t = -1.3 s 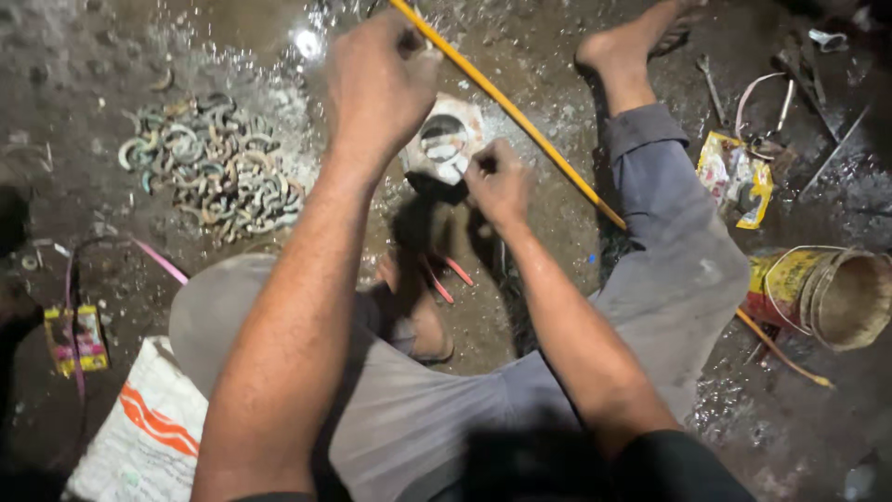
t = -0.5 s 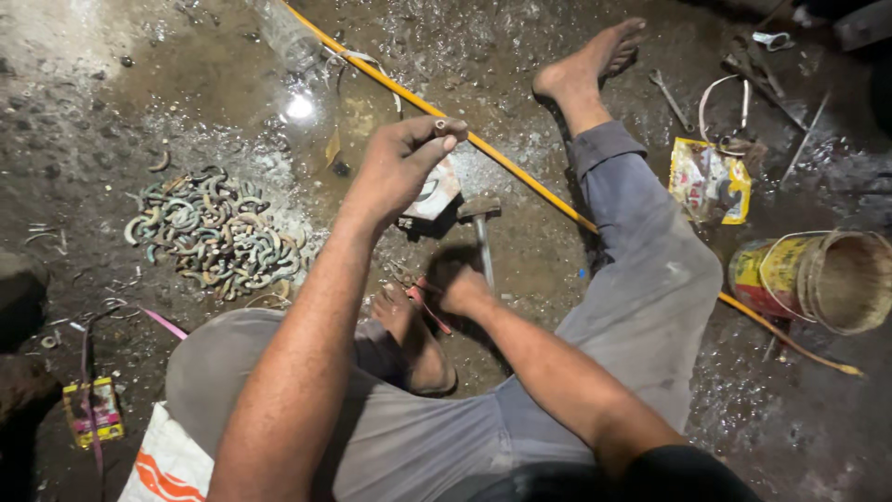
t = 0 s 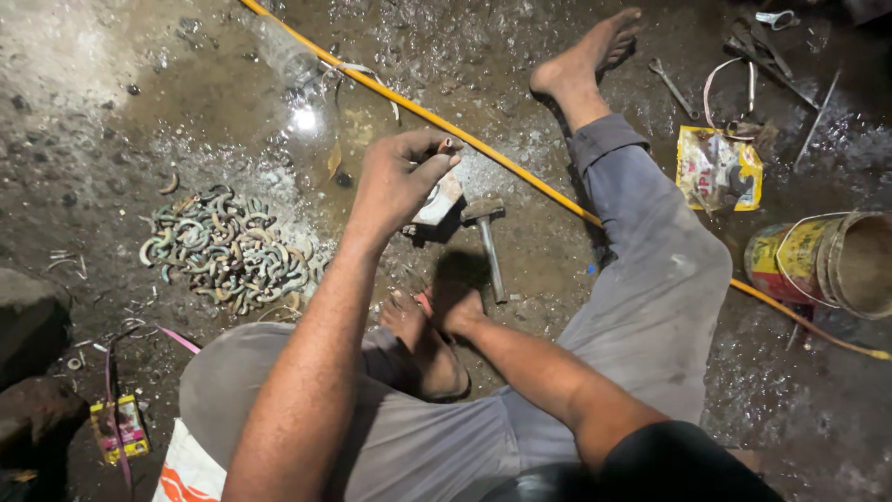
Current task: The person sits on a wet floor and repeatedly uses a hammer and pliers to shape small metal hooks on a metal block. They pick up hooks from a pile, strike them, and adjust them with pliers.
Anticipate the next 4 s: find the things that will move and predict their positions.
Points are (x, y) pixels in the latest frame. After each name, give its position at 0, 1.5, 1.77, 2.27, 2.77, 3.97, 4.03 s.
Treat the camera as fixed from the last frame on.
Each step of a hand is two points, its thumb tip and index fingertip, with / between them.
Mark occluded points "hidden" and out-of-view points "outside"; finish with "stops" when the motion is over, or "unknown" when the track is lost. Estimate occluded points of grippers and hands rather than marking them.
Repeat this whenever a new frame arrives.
red-handled pliers: (424, 303) (518, 209) (472, 224) (418, 260) (458, 317) (452, 280) (453, 280)
small copper hook piece: (449, 144) (460, 160) (452, 144) (355, 106) hidden (432, 116) (434, 116)
left hand: (451, 159)/(451, 143) (458, 170)/(464, 162) (449, 142)/(453, 142) (358, 103)/(375, 129) (228, 53)/(248, 71) (428, 132)/(433, 136) (428, 132)/(434, 137)
right hand: (424, 301)/(440, 313) (492, 229)/(497, 214) (441, 240)/(448, 253) (407, 278)/(409, 282) (451, 338)/(455, 343) (453, 305)/(462, 293) (451, 301)/(461, 289)

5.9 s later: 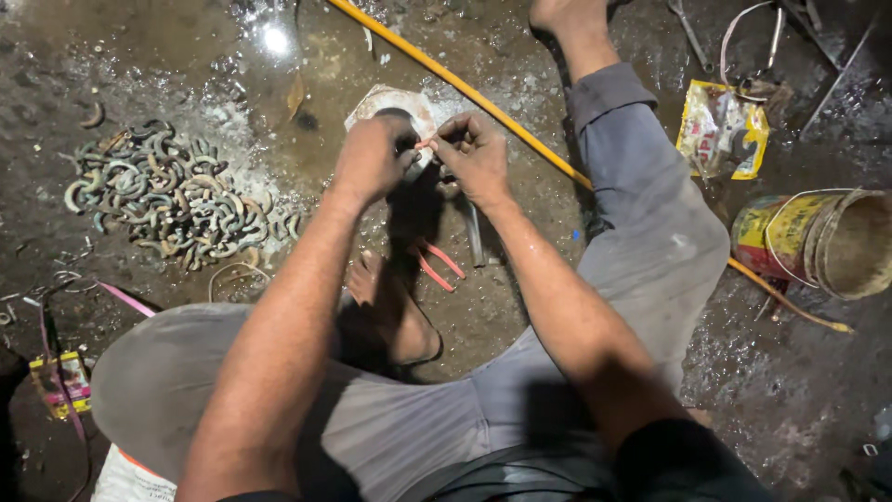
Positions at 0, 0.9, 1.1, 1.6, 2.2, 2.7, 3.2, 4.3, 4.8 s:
metal hammer: (474, 230) (463, 155) (465, 112) (453, 109) (479, 99) (479, 100) (493, 110) (469, 128) (481, 115)
left hand: (413, 155)/(412, 141) (410, 142)/(410, 141) (408, 144)/(410, 143) (409, 144)/(411, 141) (416, 143)/(409, 140) (417, 145)/(411, 141) (410, 145)/(410, 137) (404, 140)/(408, 135) (422, 139)/(411, 136)
right hand: (436, 145)/(447, 135) (467, 173)/(489, 172) (473, 161)/(472, 168) (461, 148)/(465, 164) (476, 136)/(475, 160) (471, 145)/(475, 159) (478, 143)/(480, 172) (454, 159)/(464, 152) (465, 147)/(476, 145)

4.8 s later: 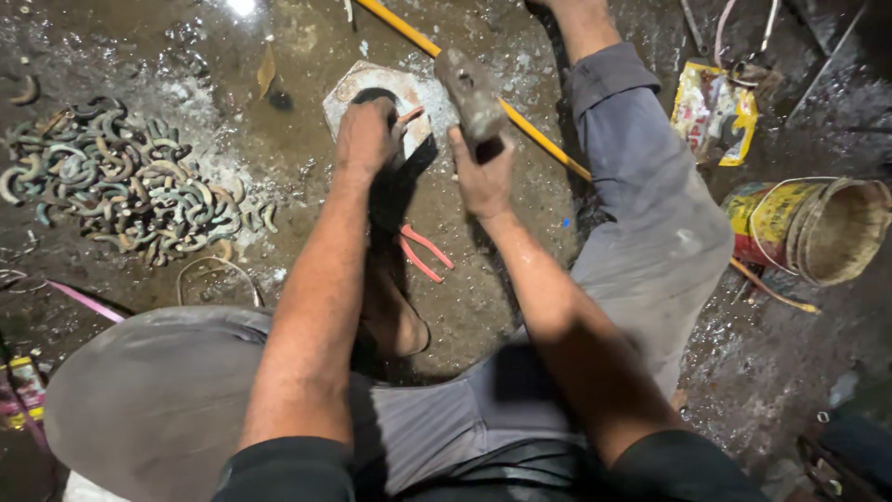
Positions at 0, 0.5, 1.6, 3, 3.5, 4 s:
metal hammer: (472, 102) (464, 98) (447, 145) (453, 238) stops
small copper hook piece: (410, 116) (413, 116) (406, 85) (400, 137) (395, 115) (394, 158)
left hand: (402, 121)/(390, 117) (405, 126)/(396, 120) (408, 99)/(397, 108) (287, 21)/outside (312, 33)/outside (321, 55)/(297, 39)
right hand: (452, 133)/(462, 131) (445, 133)/(453, 139) (448, 133)/(457, 133) (399, 130)/(408, 128) (398, 143)/(405, 138) (397, 139)/(407, 138)

